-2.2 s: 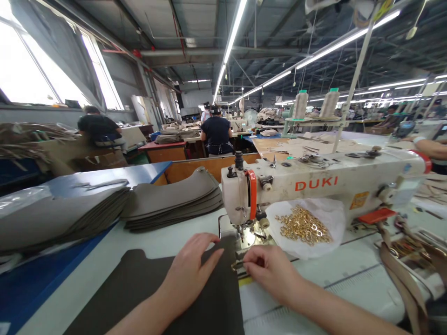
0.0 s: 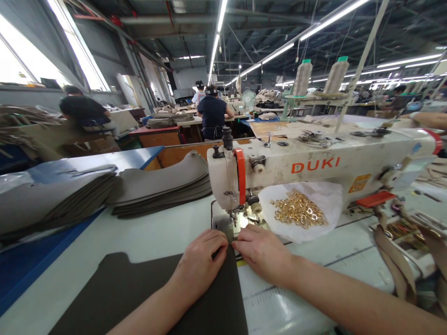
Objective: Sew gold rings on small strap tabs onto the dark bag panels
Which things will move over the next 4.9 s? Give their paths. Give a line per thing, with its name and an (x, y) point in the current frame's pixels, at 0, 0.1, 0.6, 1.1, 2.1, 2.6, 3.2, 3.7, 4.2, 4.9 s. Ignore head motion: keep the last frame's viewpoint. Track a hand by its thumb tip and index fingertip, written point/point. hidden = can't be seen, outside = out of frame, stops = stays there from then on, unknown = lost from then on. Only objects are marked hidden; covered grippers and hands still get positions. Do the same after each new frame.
dark bag panel: (148, 298) (148, 299) (151, 293) (154, 282) (154, 282) (153, 284) (150, 289) (170, 256) (172, 253) (167, 265)
small strap tab with gold ring: (230, 243) (230, 244) (231, 249) (231, 247) (231, 245) (231, 245) (230, 243) (234, 223) (234, 221) (233, 228)
left hand: (225, 245)/(229, 253) (225, 245)/(230, 253) (225, 244)/(229, 253) (226, 242)/(231, 251) (227, 242)/(232, 251) (227, 243)/(232, 251) (224, 243)/(233, 248) (231, 223)/(237, 228) (232, 219)/(236, 224) (227, 235)/(235, 226)
right hand: (237, 249)/(238, 254) (237, 249)/(238, 254) (250, 285)/(243, 280) (234, 276)/(234, 274) (233, 269)/(231, 268) (234, 268)/(232, 265) (236, 266)/(233, 261) (242, 243)/(237, 240) (243, 239)/(237, 237) (240, 252)/(233, 247)

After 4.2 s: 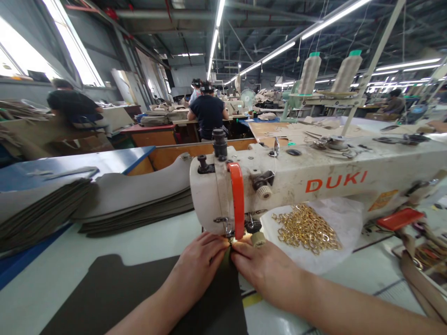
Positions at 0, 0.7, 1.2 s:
dark bag panel: (145, 298) (136, 318) (142, 300)
small strap tab with gold ring: (230, 245) (229, 255) (229, 252)
left hand: (227, 245)/(233, 249) (221, 265)/(232, 250) (217, 265)/(230, 251)
right hand: (241, 268)/(234, 266) (237, 291)/(229, 282) (237, 290)/(227, 279)

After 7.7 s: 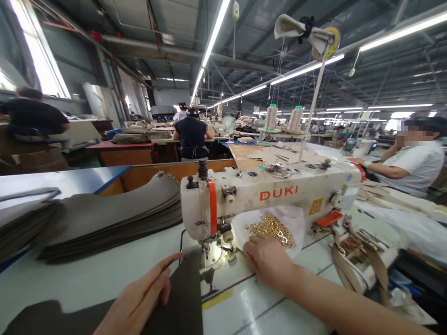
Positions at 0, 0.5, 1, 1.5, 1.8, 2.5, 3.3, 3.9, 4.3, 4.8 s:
dark bag panel: (164, 315) outside stops
small dark strap tab: hidden hidden hidden (180, 270) (181, 271) (184, 288) (184, 293) (186, 289) (180, 289) (178, 293)
gold ring: hidden hidden hidden hidden (258, 229) (219, 280) (193, 290) (191, 288) (180, 290) (185, 290)
left hand: (167, 273)/(178, 260) (164, 274)/(175, 261) (168, 280)/(172, 279) (170, 277)/(175, 275) (173, 279)/(176, 276) (178, 290)/(180, 298) (179, 295)/(181, 306) (183, 288)/(182, 297) (183, 289)/(175, 296) (187, 286)/(184, 289)
right hand: (251, 254)/(249, 258) (256, 239)/(251, 243) (284, 263)/(272, 259) (254, 236)/(254, 228) (257, 228)/(257, 229) (218, 289)/(220, 276) (203, 291)/(191, 292) (191, 294)/(195, 284) (186, 289)/(188, 285) (182, 289)/(189, 287)

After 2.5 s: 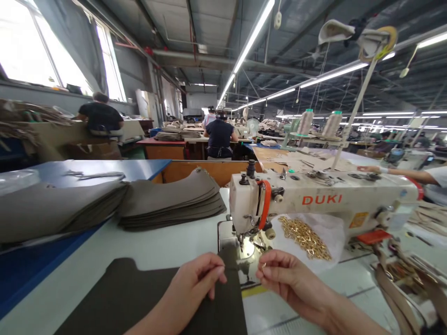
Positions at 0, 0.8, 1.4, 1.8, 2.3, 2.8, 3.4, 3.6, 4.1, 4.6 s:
dark bag panel: (150, 302) (150, 302) (150, 302) (150, 302) (150, 302) (150, 302) (150, 302) (150, 302) (150, 302) (155, 317)
small dark strap tab: (228, 268) (228, 273) (229, 270) (225, 269) (224, 271) (227, 276) (231, 274) (229, 272) (236, 277) (238, 273)
gold ring: (263, 267) (235, 271) (236, 269) (225, 269) (229, 270) (227, 275) (230, 272) (227, 271) (229, 272) (232, 272)
left hand: (223, 269)/(224, 276) (224, 273)/(226, 283) (228, 268)/(225, 276) (228, 268)/(219, 274) (232, 267)/(226, 269) (221, 281)/(222, 280) (230, 281)/(223, 273) (227, 280)/(219, 272) (226, 275)/(225, 274) (226, 283)/(233, 271)
right hand: (265, 274)/(263, 264) (243, 275)/(235, 273) (238, 273)/(237, 267) (232, 268)/(231, 267) (229, 268)/(231, 269) (231, 288)/(231, 280) (235, 276)/(237, 278) (235, 277)/(235, 273) (243, 284)/(241, 286) (242, 275)/(242, 277)

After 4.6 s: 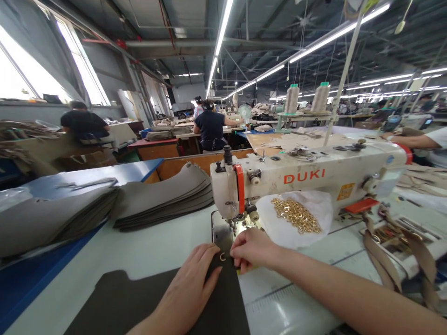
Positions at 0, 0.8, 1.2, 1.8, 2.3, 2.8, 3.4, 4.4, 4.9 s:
dark bag panel: (154, 304) (153, 318) (152, 315) (157, 298) (160, 296) (159, 298) (154, 298) (175, 266) (172, 273)
small dark strap tab: (229, 257) (232, 251) (231, 255) (231, 256) (233, 256) (232, 256) (229, 253) (234, 232) (234, 235)
left hand: (218, 267)/(224, 256) (227, 254)/(231, 264) (226, 255)/(230, 265) (224, 251)/(230, 261) (230, 251)/(233, 259) (228, 251)/(232, 260) (226, 253)/(233, 259) (231, 229)/(237, 234) (230, 236)/(237, 234)
right hand: (233, 258)/(232, 260) (239, 253)/(237, 262) (253, 297)/(244, 290) (235, 288)/(231, 291) (234, 290)/(232, 290) (235, 289)/(233, 288) (235, 278)/(230, 270) (241, 250)/(236, 247) (240, 256)/(235, 251)

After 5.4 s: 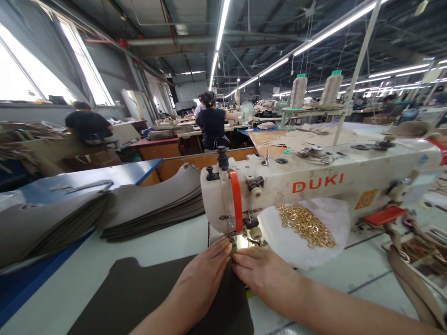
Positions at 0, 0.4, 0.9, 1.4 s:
dark bag panel: (157, 298) (162, 289) (162, 291) (160, 292)

